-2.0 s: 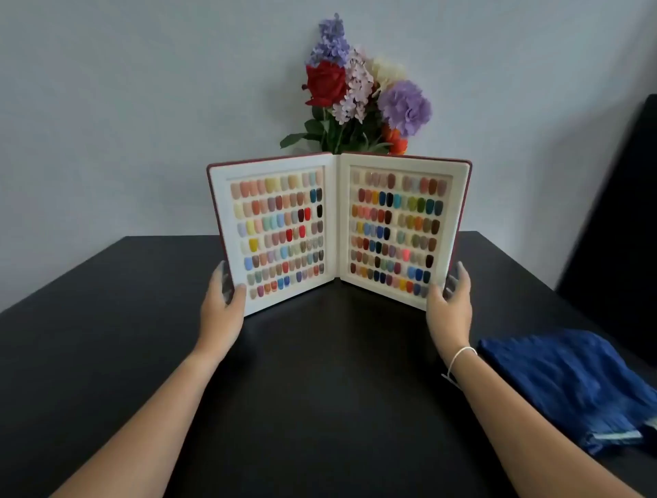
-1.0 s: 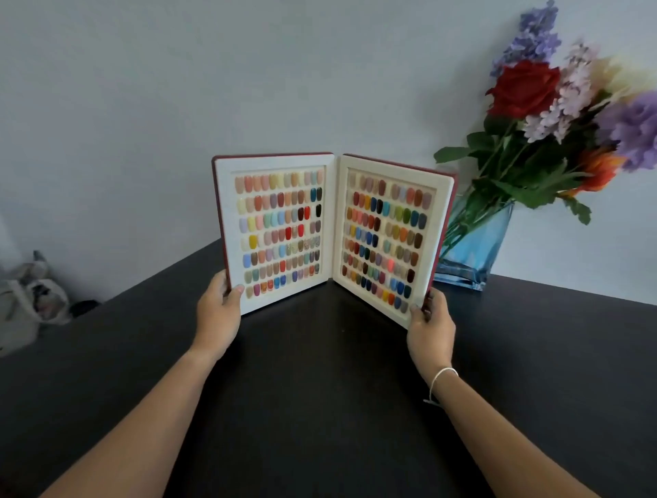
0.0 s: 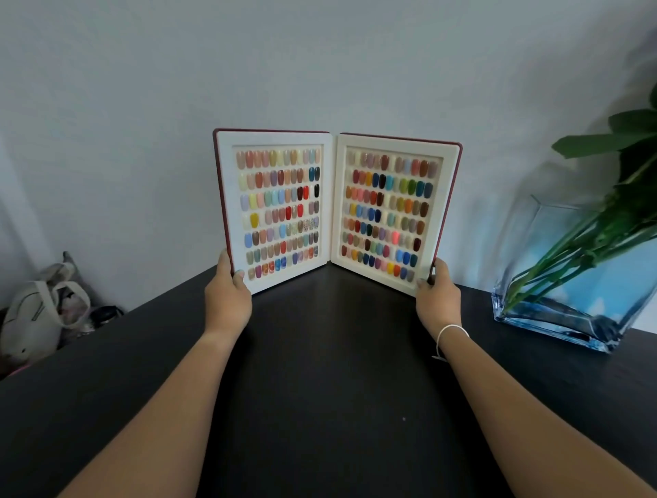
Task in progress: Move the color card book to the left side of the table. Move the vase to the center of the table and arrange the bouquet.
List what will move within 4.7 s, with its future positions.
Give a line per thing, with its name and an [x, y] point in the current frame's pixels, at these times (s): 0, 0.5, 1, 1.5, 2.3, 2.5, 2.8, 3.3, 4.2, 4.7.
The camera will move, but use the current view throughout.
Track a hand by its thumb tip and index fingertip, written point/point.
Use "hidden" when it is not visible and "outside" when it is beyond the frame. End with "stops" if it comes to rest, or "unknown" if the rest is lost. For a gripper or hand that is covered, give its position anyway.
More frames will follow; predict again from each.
bouquet of mixed flowers: [624, 190] [624, 190] [624, 190] [624, 190] [624, 190] [624, 190] outside outside [632, 109] [632, 113]
left hand: [243, 272]/[235, 247] [236, 273]/[232, 250] [235, 272]/[232, 252] [227, 281]/[205, 252] [656, 158]/[628, 106] outside outside outside [549, 113]/[519, 117] [543, 125]/[521, 138]
right hand: [420, 279]/[427, 258] [421, 280]/[425, 258] [419, 283]/[428, 254] [447, 307]/[466, 271] outside outside outside outside outside outside

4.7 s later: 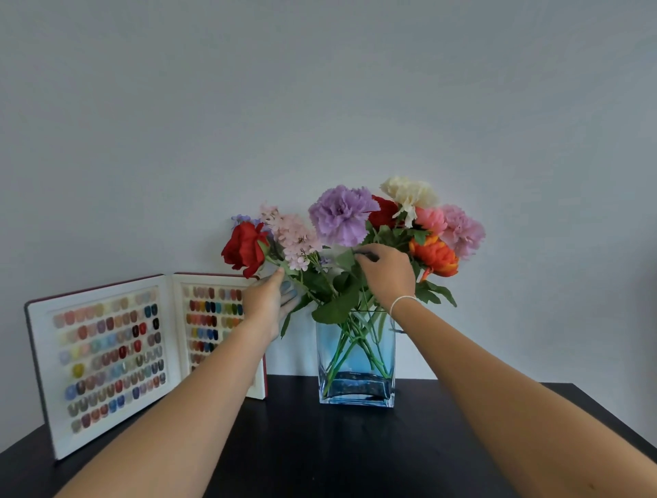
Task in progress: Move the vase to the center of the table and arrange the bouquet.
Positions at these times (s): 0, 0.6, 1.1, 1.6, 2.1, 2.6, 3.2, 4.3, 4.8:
bouquet of mixed flowers: [352, 246] [352, 246] [332, 244] [346, 249] stops
left hand: [285, 269]/[285, 273] [294, 251]/[283, 239] [292, 246]/[279, 229] [327, 254]/[320, 239] [355, 292]/[350, 276] [351, 292]/[345, 277] [355, 271]/[350, 269] [367, 268]/[367, 284] [372, 270]/[371, 278]
right hand: [361, 253]/[354, 249] [417, 254]/[426, 240] [390, 243]/[393, 229] [443, 258]/[433, 252] [459, 277]/[449, 268] [460, 282]/[489, 269] [424, 272]/[424, 281] [426, 278]/[421, 275] [435, 300]/[442, 290]

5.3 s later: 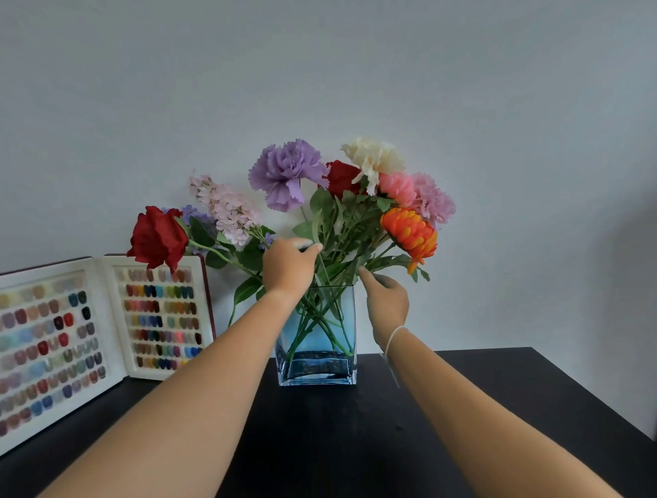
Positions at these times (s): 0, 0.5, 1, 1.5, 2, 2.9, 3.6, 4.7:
left hand: [318, 242]/[305, 266] [319, 243]/[314, 266] [321, 244]/[308, 270] [312, 244]/[309, 236] [218, 268]/[223, 262] [235, 240]/[238, 242] [245, 266]/[243, 265] [340, 284]/[346, 271]
right hand: [362, 266]/[365, 272] [365, 265]/[361, 262] [365, 276]/[363, 276] [379, 294]/[373, 286] [334, 242]/[336, 230] [330, 204]/[328, 216] [351, 234]/[347, 228] [372, 274]/[369, 272]

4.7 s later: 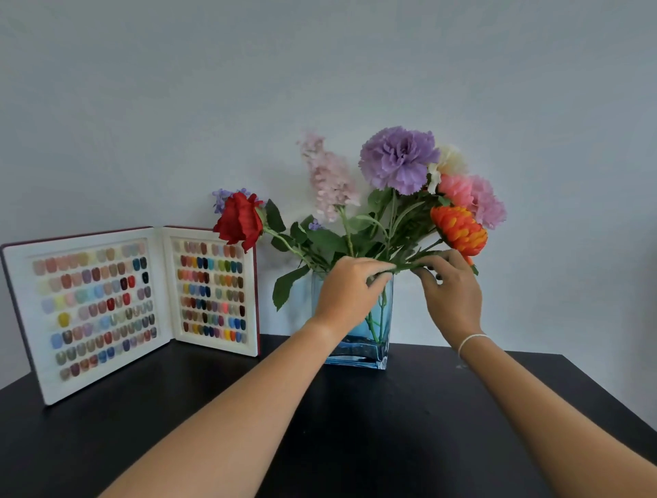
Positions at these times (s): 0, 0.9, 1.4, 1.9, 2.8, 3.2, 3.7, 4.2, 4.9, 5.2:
left hand: [389, 271]/[394, 260] [320, 251]/[319, 226] [315, 233]/[318, 225] [323, 228]/[322, 231] [329, 263]/[329, 247] [344, 232]/[344, 229] [354, 229]/[359, 229] [354, 230]/[361, 236] [326, 245]/[327, 235] [301, 271]/[304, 261]
right hand: [417, 266]/[414, 264] [409, 283]/[409, 266] [399, 281]/[388, 270] [427, 285]/[411, 269] [426, 288]/[415, 270] [416, 242]/[404, 224] [375, 205]/[374, 202] [406, 205]/[404, 206] [412, 232]/[404, 229] [416, 286]/[410, 284]

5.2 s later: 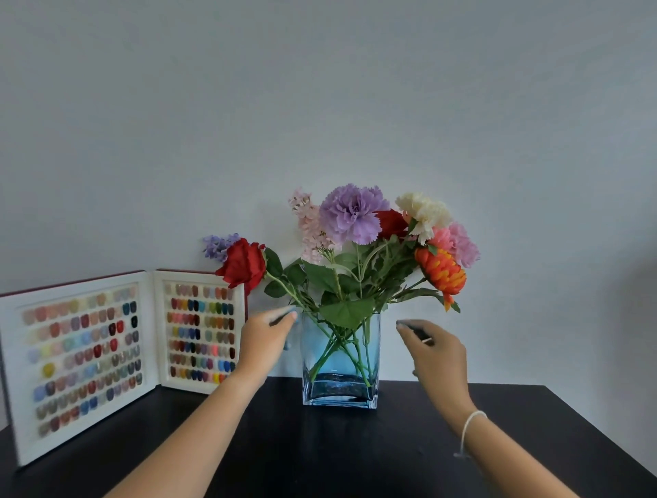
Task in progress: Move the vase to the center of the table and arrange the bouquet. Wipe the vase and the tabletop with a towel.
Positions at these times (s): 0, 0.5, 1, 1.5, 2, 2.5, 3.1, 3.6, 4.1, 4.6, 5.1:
blue glass vase: [341, 359] [341, 359] [341, 359] [341, 357] [342, 368] stops
bouquet of mixed flowers: [346, 253] [346, 253] [346, 253] [347, 248] [341, 249] [335, 248] [322, 248] stops
dark blue towel: hidden hidden hidden hidden hidden hidden outside outside outside outside [405, 466]
left hand: [292, 313]/[295, 303] [288, 336]/[289, 326] [295, 358]/[296, 344] [297, 374]/[304, 358] [298, 394]/[304, 374] [307, 407]/[312, 384] [326, 468]/[330, 433] outside outside outside [358, 440]/[362, 432]
right hand: [401, 325]/[395, 324] [412, 351]/[409, 344] [383, 384]/[386, 368] [385, 380]/[377, 366] [401, 369]/[378, 365] [404, 372]/[384, 365] [444, 427]/[418, 414] [568, 472]/[542, 459] outside outside [438, 418]/[434, 415]

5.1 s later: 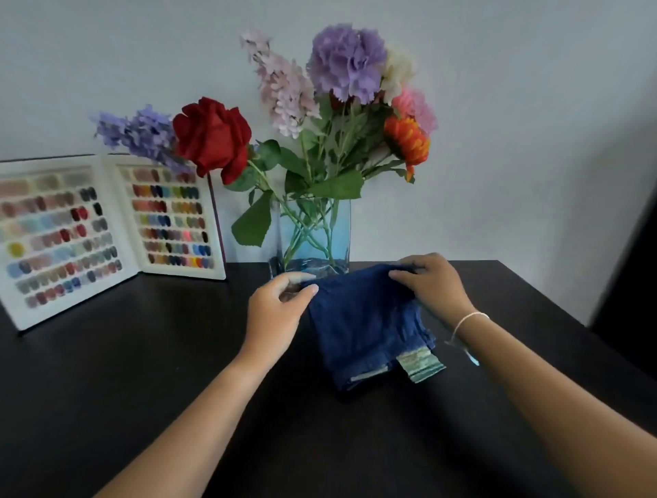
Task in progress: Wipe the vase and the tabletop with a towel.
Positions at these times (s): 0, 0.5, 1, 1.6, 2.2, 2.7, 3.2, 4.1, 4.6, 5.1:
dark blue towel: [368, 323] [337, 261] [345, 236] [352, 232] [325, 240] [321, 252] [319, 240] [351, 248] [365, 278] [391, 273]
left hand: [316, 286]/[319, 277] [268, 255]/[255, 242] [270, 257]/[275, 241] [270, 257]/[276, 240] [263, 254]/[279, 243] [259, 254]/[280, 245] [260, 254]/[275, 242] [261, 254]/[279, 244] [269, 254]/[280, 241] [271, 259]/[279, 241]
right hand: [390, 271]/[387, 269] [348, 216]/[346, 208] [327, 214]/[341, 194] [334, 221]/[344, 195] [302, 233]/[298, 206] [304, 251]/[289, 228] [301, 237]/[288, 212] [337, 240]/[331, 208] [356, 260]/[339, 243] [369, 247]/[351, 229]

